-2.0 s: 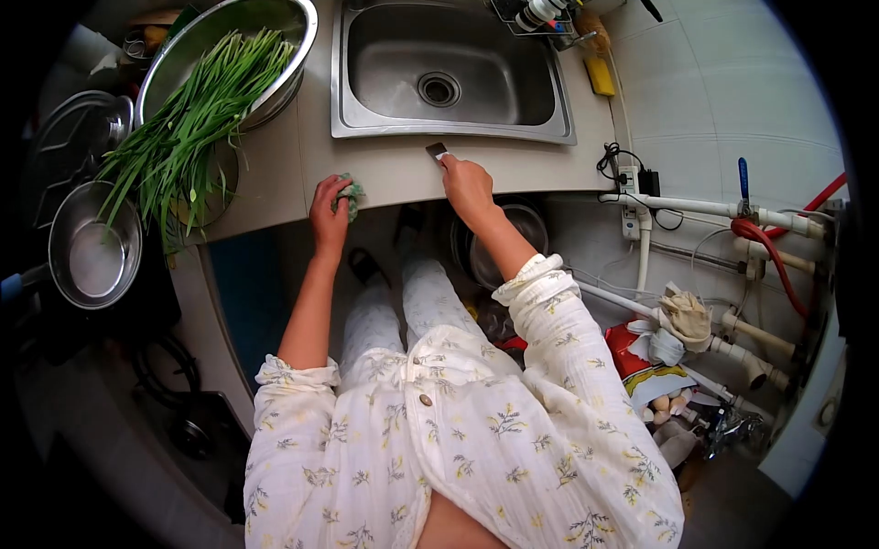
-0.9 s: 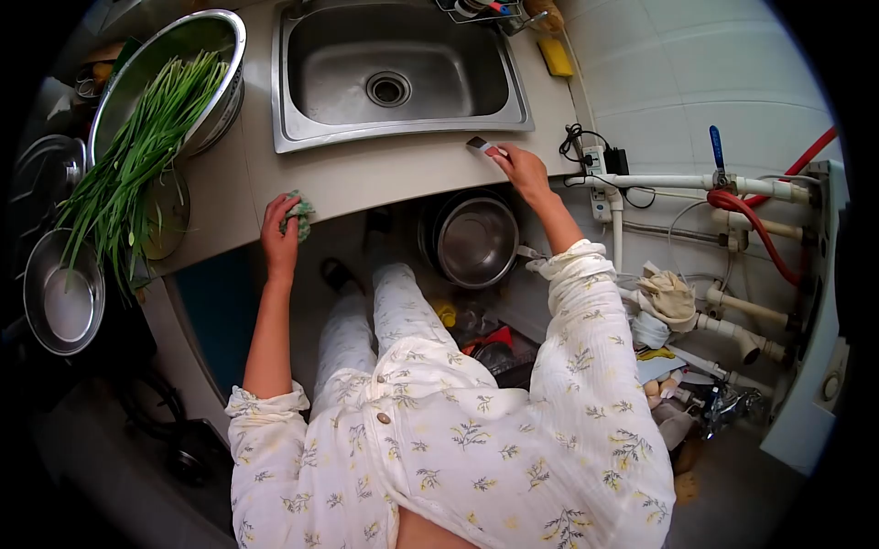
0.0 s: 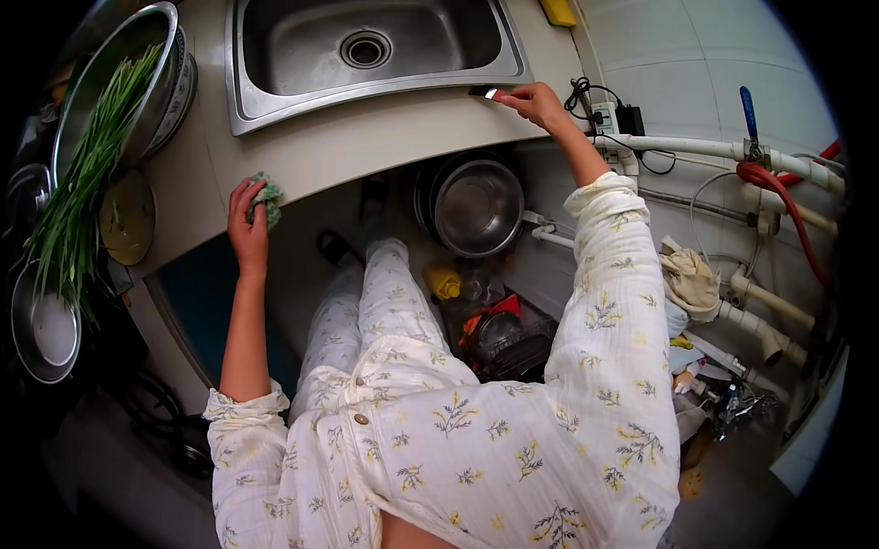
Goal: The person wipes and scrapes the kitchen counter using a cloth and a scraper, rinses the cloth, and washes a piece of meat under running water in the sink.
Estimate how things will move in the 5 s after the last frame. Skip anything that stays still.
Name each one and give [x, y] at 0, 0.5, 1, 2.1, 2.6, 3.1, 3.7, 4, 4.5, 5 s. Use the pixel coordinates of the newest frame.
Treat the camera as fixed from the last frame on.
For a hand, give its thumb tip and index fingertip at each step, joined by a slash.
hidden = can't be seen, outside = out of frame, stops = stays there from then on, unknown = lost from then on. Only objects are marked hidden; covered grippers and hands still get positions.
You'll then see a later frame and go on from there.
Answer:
green and white cloth: [266, 199] [268, 199] hidden [268, 199] [276, 177] [285, 156] [472, 99] [542, 117] [549, 112] [523, 90]
red-handled metal scraper: [496, 95] [495, 95] [464, 96] [459, 98] [463, 97] [486, 108] [544, 165] [566, 153] [549, 140] [576, 147]
right hand: [502, 100]/[509, 104] [496, 100]/[505, 104] [475, 102]/[483, 102] [467, 103]/[479, 102] [462, 104]/[474, 103] [489, 115]/[496, 122] [547, 173]/[542, 178] [569, 163]/[563, 166] [556, 151]/[555, 153] [578, 156]/[576, 157]

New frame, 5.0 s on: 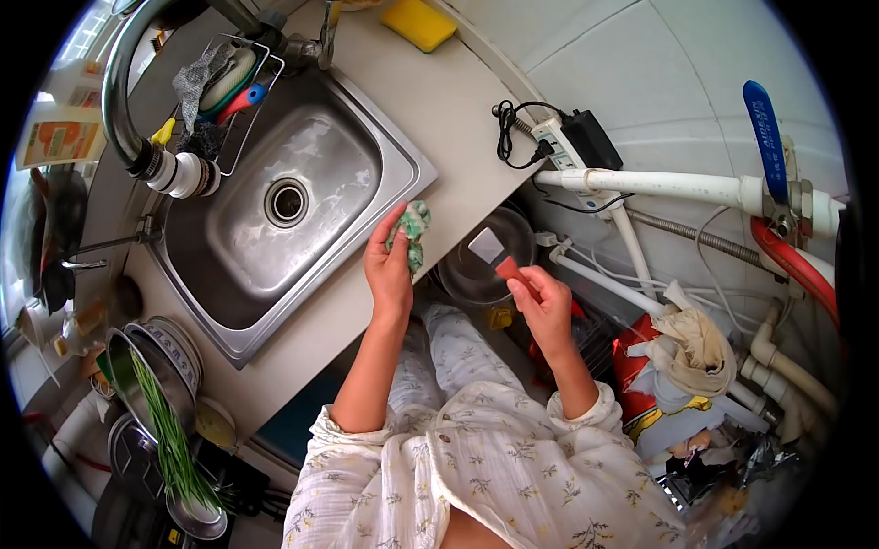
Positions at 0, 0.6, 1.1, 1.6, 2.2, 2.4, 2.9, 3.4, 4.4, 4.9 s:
green and white cloth: [412, 231] [383, 122] [420, 109] [441, 143] [444, 123] [443, 108] [422, 133] [387, 204] [376, 212] [370, 214]
red-handled metal scraper: [504, 265] [486, 209] [508, 171] [515, 163] [522, 192] [517, 192] [493, 143] [487, 115] [488, 122] [459, 85]
left hand: [413, 229]/[410, 205] [386, 141]/[389, 114] [414, 125]/[413, 97] [466, 142]/[466, 129] [478, 136]/[490, 128] [483, 118]/[490, 111] [406, 154]/[423, 119] [372, 221]/[383, 186] [364, 227]/[374, 194] [358, 229]/[366, 198]
right hand: [506, 282]/[508, 276] [496, 232]/[496, 211] [510, 196]/[516, 171] [516, 189]/[526, 162] [524, 219]/[531, 196] [520, 220]/[527, 197] [495, 161]/[502, 137] [492, 140]/[494, 129] [495, 132]/[497, 128] [470, 91]/[465, 86]

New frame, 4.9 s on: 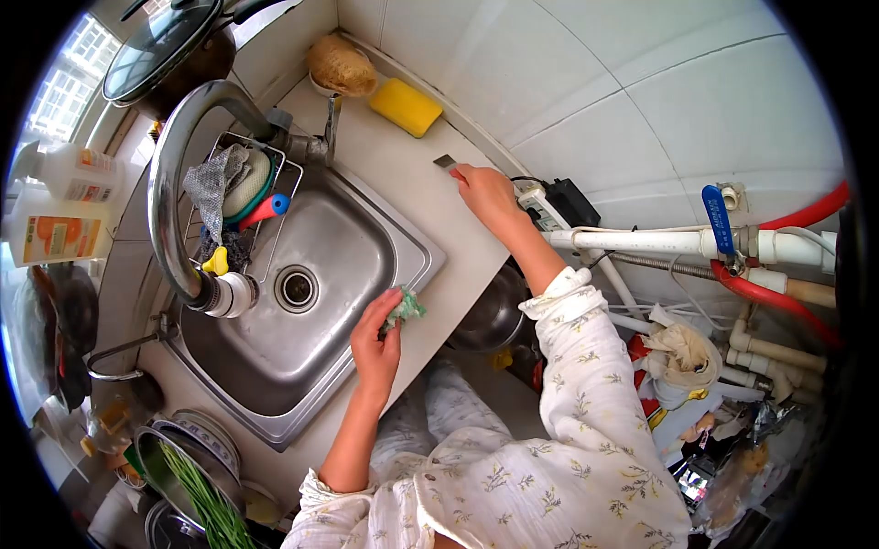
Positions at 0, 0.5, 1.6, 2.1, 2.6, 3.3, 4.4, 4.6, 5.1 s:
green and white cloth: [405, 307] [411, 308] [352, 386] [294, 458] [375, 352] [460, 281] [362, 469] [337, 479] [262, 430]
red-handled metal scraper: [455, 172] [443, 150] [452, 240] [467, 318] [500, 313] [528, 301] [377, 482] [368, 481] [364, 471]
left hand: [395, 321]/[401, 295] [401, 322]/[407, 295] [347, 398]/[334, 381] [311, 443]/[287, 449] [424, 344]/[396, 328] [471, 318]/[486, 293] [310, 487]/[336, 498] [296, 497]/[320, 506] [287, 462]/[263, 457]
right hand: [465, 177]/[460, 172] [457, 159]/[452, 156] [470, 256]/[457, 234] [476, 329]/[465, 309] [508, 330]/[504, 306] [533, 319]/[535, 295] [381, 490]/[376, 489] [386, 491]/[383, 488] [375, 485]/[373, 476]

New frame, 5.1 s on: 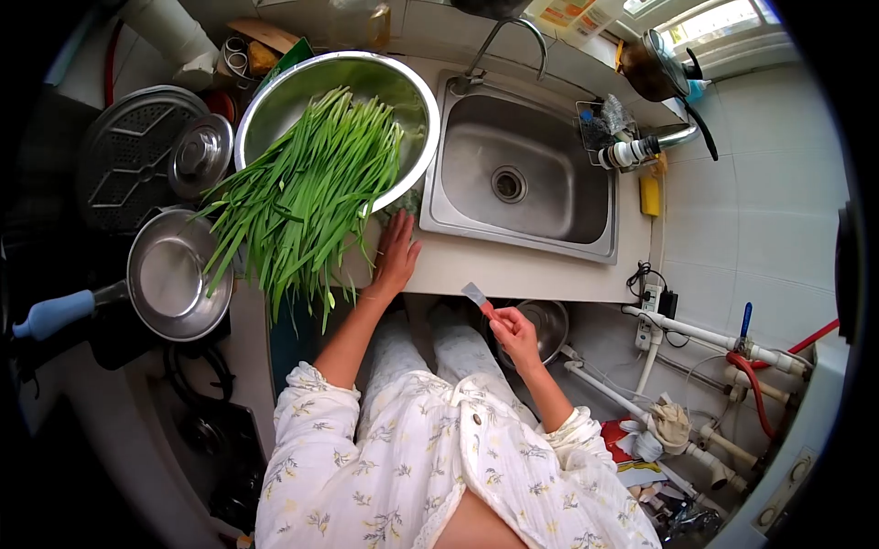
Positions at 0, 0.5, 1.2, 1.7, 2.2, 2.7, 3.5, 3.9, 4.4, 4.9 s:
green and white cloth: [407, 205] [424, 136] [421, 78] [419, 102] [418, 129] [427, 115] [427, 115] [428, 72] [449, 63] [442, 67]
red-handled metal scraper: [486, 307] [498, 300] [507, 282] [488, 263] stops
left hand: [419, 240]/[411, 212] [435, 140]/[424, 130] [449, 78]/[436, 68] [445, 120]/[435, 106] [438, 164]/[430, 144] [438, 193]/[416, 178] [443, 136]/[425, 118] [442, 71]/[434, 63] [440, 51]/[438, 51] [441, 60]/[443, 66]
right hand: [491, 322]/[492, 317] [504, 314]/[503, 309] [516, 289]/[517, 279] [511, 266]/[504, 256] [518, 195]/[514, 176] [473, 59]/[479, 48] [478, 36]/[461, 55] stops

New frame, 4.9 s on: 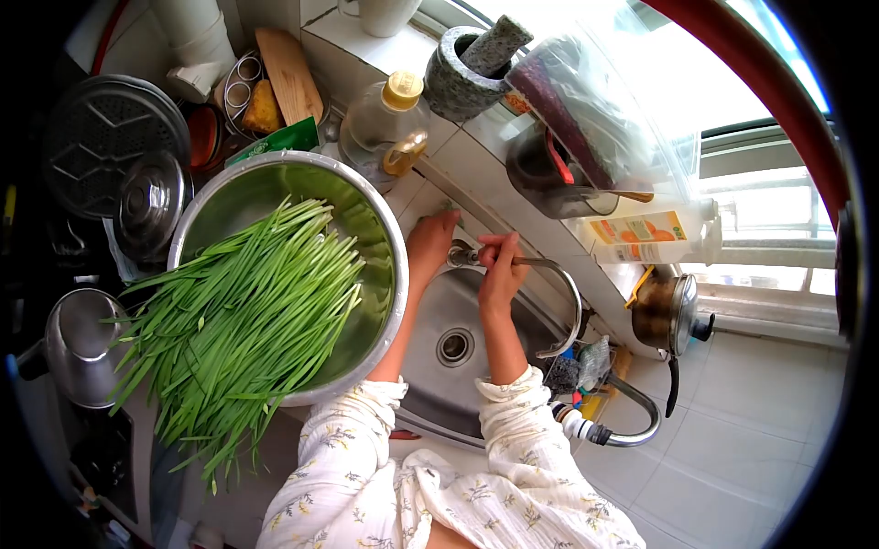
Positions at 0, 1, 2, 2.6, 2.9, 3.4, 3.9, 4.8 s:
green and white cloth: [455, 218] hidden [318, 417] stops
red-handled metal scraper: [402, 435] [402, 435] [402, 435] [381, 442] [390, 431] [395, 431] [407, 438] [450, 469]
left hand: [456, 219]/[454, 222] [347, 388]/[338, 383] [351, 378]/[343, 365] [352, 381]/[347, 378] [353, 380]/[347, 376] [352, 373]/[344, 372] [351, 372]/[344, 369] [304, 376]/[305, 366]
right hand: [516, 234]/[483, 242] [508, 231]/[477, 238] [488, 274]/[498, 257] [396, 454]/[402, 444] [387, 440]/[400, 436] [396, 441]/[411, 439] [412, 451]/[429, 448] [457, 490]/[456, 489]

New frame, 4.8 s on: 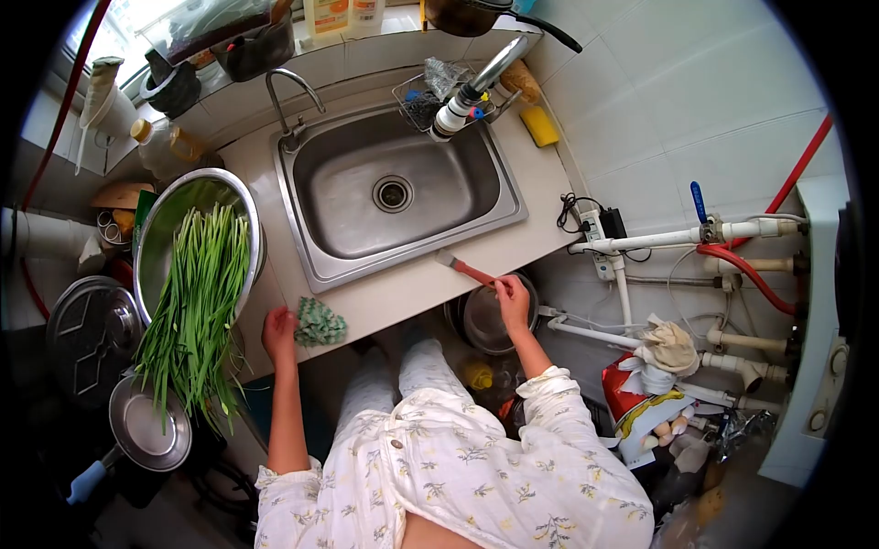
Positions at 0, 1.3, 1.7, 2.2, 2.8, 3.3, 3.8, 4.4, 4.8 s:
green and white cloth: [319, 323] [323, 321] [305, 321] [330, 309] [370, 327] [354, 309] [304, 326] [332, 366] [391, 258]
red-handled metal scraper: [467, 269] [531, 213] stops
left hand: [288, 313]/[285, 308] [319, 341]/[304, 318] [302, 339]/[296, 322] [326, 324]/[322, 305] [356, 349]/[363, 331] [294, 381]/[299, 371] [300, 388]/[303, 380] [296, 383]/[301, 375] [392, 265]/[393, 260]
right hand: [497, 281]/[496, 281] [531, 226]/[532, 221] [526, 231]/[526, 223] [448, 304]/[443, 296] [382, 342]/[365, 327] [352, 332]/[342, 312] [306, 348]/[295, 334] [338, 358]/[326, 350] [408, 244]/[396, 236]

